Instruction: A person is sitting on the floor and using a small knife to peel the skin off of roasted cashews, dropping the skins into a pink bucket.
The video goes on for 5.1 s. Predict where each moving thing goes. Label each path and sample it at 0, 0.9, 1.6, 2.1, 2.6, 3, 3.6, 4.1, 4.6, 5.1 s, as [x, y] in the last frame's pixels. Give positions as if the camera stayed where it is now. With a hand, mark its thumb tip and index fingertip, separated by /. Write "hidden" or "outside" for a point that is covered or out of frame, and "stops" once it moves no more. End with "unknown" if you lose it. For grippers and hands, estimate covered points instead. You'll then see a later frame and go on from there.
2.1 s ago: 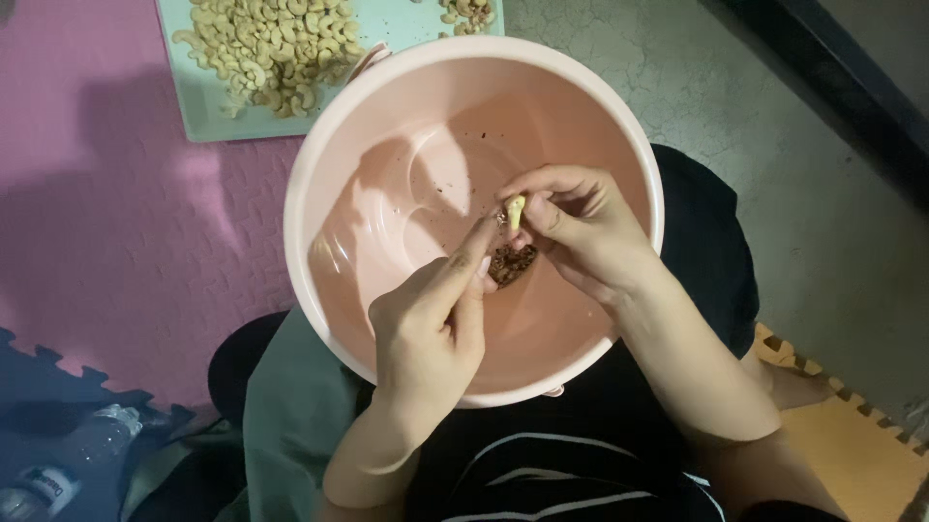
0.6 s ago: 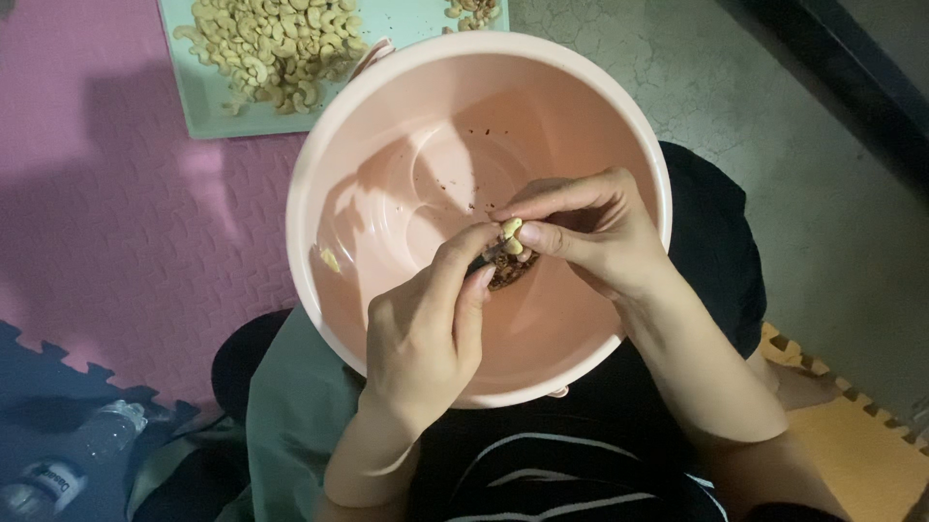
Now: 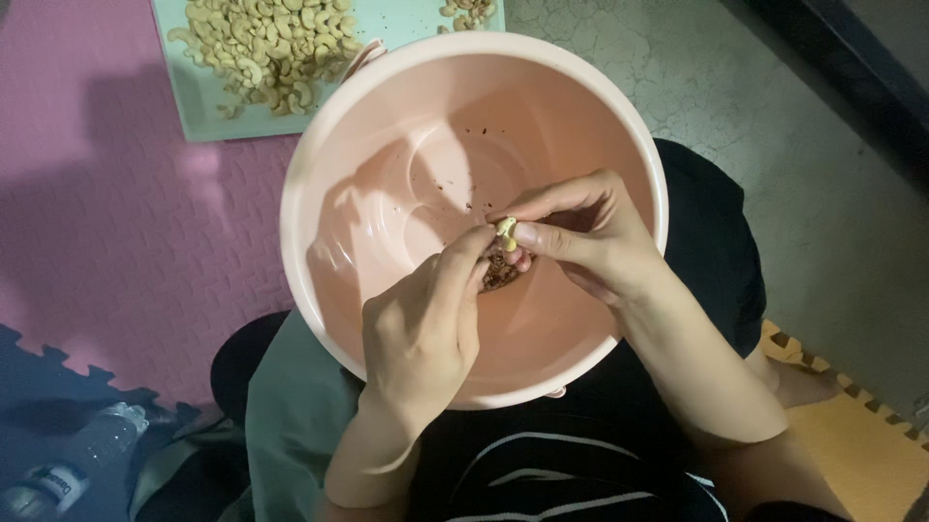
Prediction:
small knife with dark handle: [486, 252] [468, 260] [462, 259] [462, 260] [469, 260] [468, 265] [466, 259] [471, 260] [468, 264] [457, 281]
left hand: [476, 267]/[487, 231] [475, 260]/[459, 233] [467, 262]/[462, 254] [471, 262]/[468, 251] [474, 259]/[472, 253] [474, 265]/[472, 255] [472, 258]/[470, 247] [477, 260]/[475, 249] [488, 261]/[481, 260] [476, 281]/[475, 257]
right hand: [519, 240]/[501, 217] [514, 236]/[500, 213] [514, 239]/[490, 217] [526, 244]/[493, 226] [524, 239]/[499, 228] [524, 241]/[497, 224] [522, 244]/[494, 230] [524, 243]/[498, 230] [521, 241]/[494, 228] [492, 217]/[501, 199]

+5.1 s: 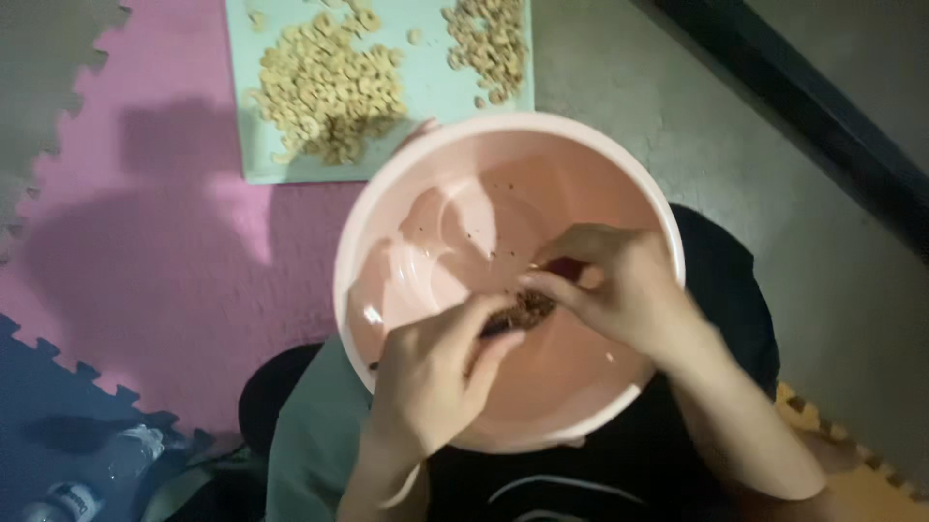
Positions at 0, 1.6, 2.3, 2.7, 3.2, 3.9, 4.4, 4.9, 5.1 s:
small knife with dark handle: [493, 328] [357, 349] [515, 348] [516, 349] [538, 336] [535, 332] [541, 323] [531, 318] [525, 319]
cashew nut: hidden [467, 7] [564, 324] [554, 327] [553, 319] [554, 313] [549, 311] [541, 303] [543, 303]
left hand: [511, 329]/[510, 307] [497, 292]/[497, 282] [524, 354]/[540, 301] [532, 353]/[532, 300] [523, 330]/[548, 299] [523, 326]/[544, 294] [520, 318]/[544, 289] [511, 315]/[536, 284] [511, 320]/[534, 281]
right hand: [527, 272]/[535, 257] [472, 5]/outside [577, 334]/[554, 305] [577, 330]/[552, 310] [570, 323]/[556, 302] [573, 321]/[555, 300] [567, 321]/[552, 303] [556, 312]/[542, 299] [555, 315]/[544, 296]

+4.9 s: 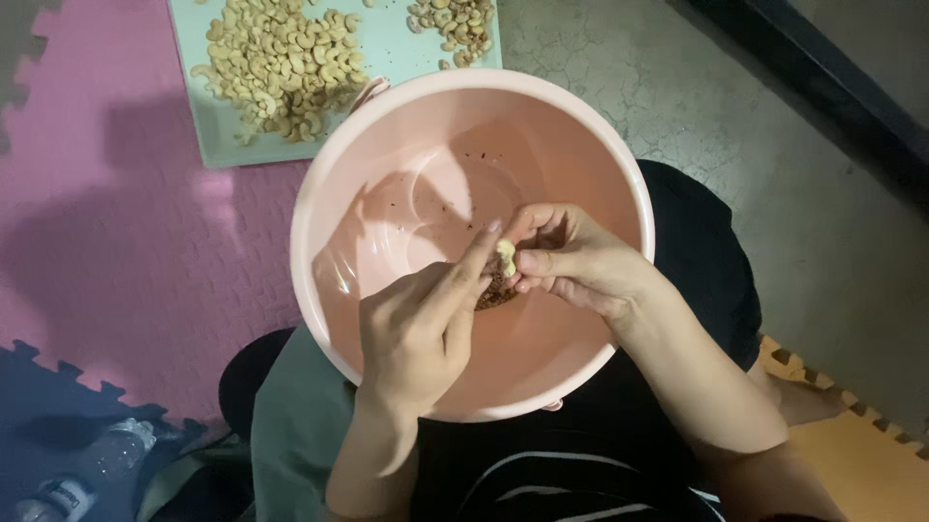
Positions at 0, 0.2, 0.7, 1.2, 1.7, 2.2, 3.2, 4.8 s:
small knife with dark handle: [489, 270] [484, 272] [457, 266] [465, 269] [459, 272] [481, 280] [463, 256] hidden
left hand: [470, 269]/[491, 233] [473, 275]/[490, 231] [454, 267]/[464, 221] [459, 277]/[478, 235] [459, 277]/[469, 235] [473, 282]/[485, 243] [449, 261]/[460, 222] unknown
right hand: [520, 264]/[507, 253] [519, 268]/[507, 249] [506, 270]/[493, 242] [502, 276]/[500, 240] [507, 267]/[505, 231] [521, 269]/[508, 240] [491, 276]/[485, 247] outside

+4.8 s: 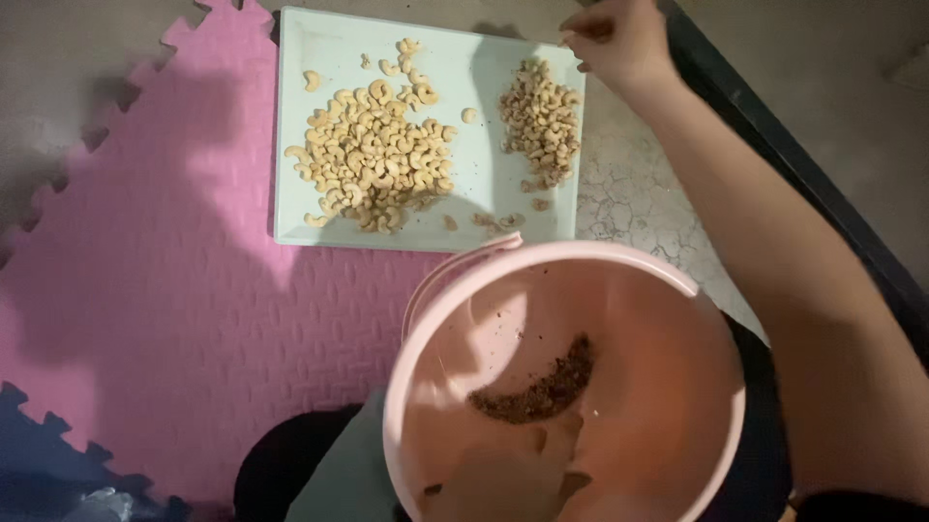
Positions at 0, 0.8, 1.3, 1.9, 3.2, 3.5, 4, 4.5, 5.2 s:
small knife with dark handle: hidden [654, 520] [637, 520] [636, 513] [627, 489] [625, 487] [626, 487] [621, 486] [610, 489]
cashew nut: [568, 36] [637, 469] [624, 468] [614, 448] [611, 445] [620, 451] [606, 441] [610, 448] [617, 452]
right hand: [567, 38]/[566, 32] [655, 477]/[625, 453] [640, 473]/[626, 458] [629, 455]/[621, 441] [628, 452]/[616, 440] [635, 458]/[631, 455] [622, 448]/[610, 439] [626, 453]/[609, 439] [631, 463]/[619, 433]

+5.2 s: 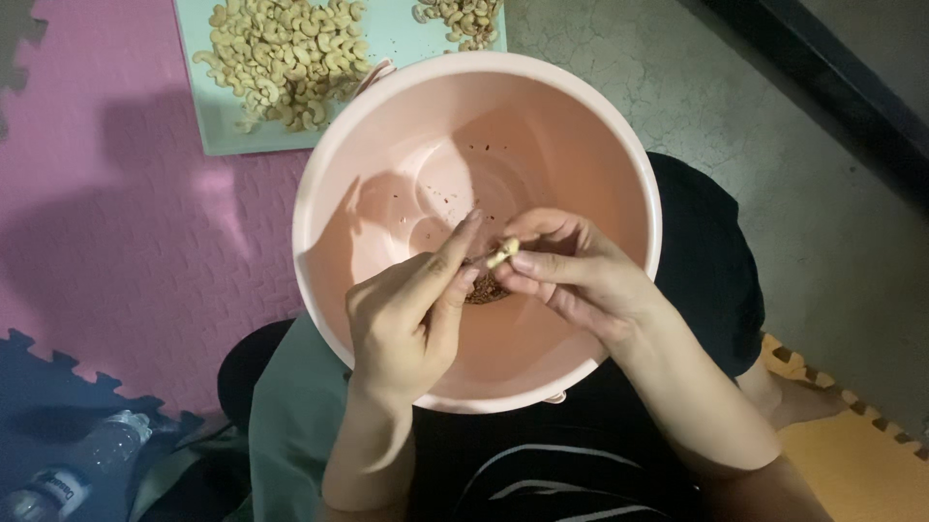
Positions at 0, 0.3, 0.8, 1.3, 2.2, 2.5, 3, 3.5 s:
small knife with dark handle: [473, 264] [480, 269] [495, 259] [501, 252] [489, 250] [451, 243] [433, 250] [418, 280]
cashew nut: [504, 252] [508, 243] [507, 247] [507, 242] [502, 234] [497, 213] [503, 169] [488, 221]
left hand: [465, 266]/[473, 222] [473, 265]/[486, 231] [482, 259]/[493, 226] [478, 252]/[499, 220] [459, 238]/[487, 213] [446, 244]/[464, 212] [447, 270]/[435, 255] [439, 312]/[445, 255]
right hand: [520, 261]/[503, 233] [520, 255]/[510, 216] [527, 255]/[511, 229] [523, 249]/[510, 229] [513, 245]/[501, 221] [508, 226]/[493, 197] [507, 191]/[504, 182] [503, 238]/[497, 211]

